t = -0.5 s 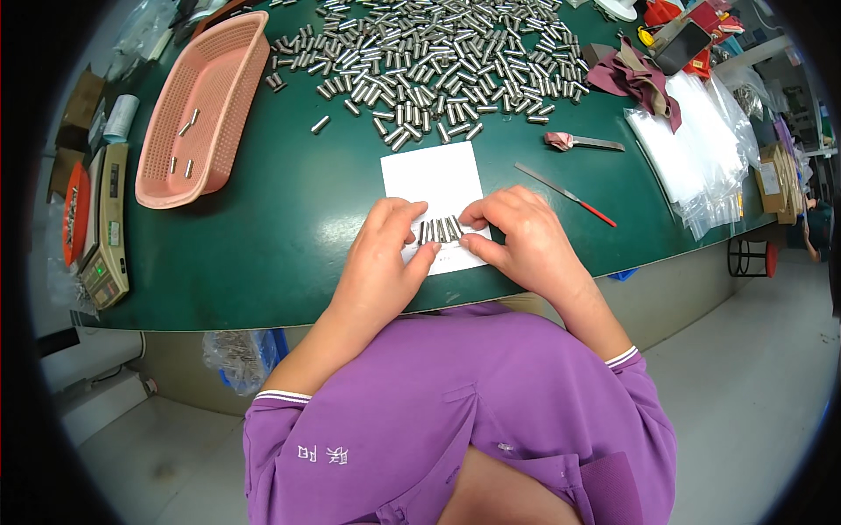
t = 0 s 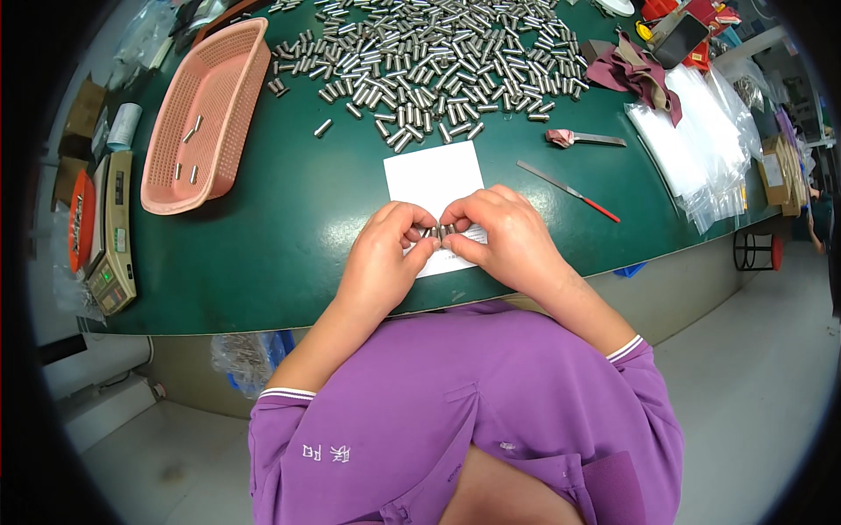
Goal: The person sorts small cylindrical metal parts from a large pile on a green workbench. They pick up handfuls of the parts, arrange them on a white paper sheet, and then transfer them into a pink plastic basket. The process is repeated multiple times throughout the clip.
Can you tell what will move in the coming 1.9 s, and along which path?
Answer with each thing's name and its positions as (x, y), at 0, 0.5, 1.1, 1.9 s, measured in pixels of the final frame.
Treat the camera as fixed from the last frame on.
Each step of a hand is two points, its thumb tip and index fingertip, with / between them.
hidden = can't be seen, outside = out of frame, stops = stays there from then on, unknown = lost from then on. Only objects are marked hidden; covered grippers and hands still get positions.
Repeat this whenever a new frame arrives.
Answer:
bunch of small metal cylinders: (438, 231) (441, 248) stops
left hand: (430, 243)/(426, 226) (432, 258)/(436, 223) (420, 264)/(429, 234) (429, 249)/(432, 234)
right hand: (453, 241)/(453, 222) (456, 257)/(457, 239) stops

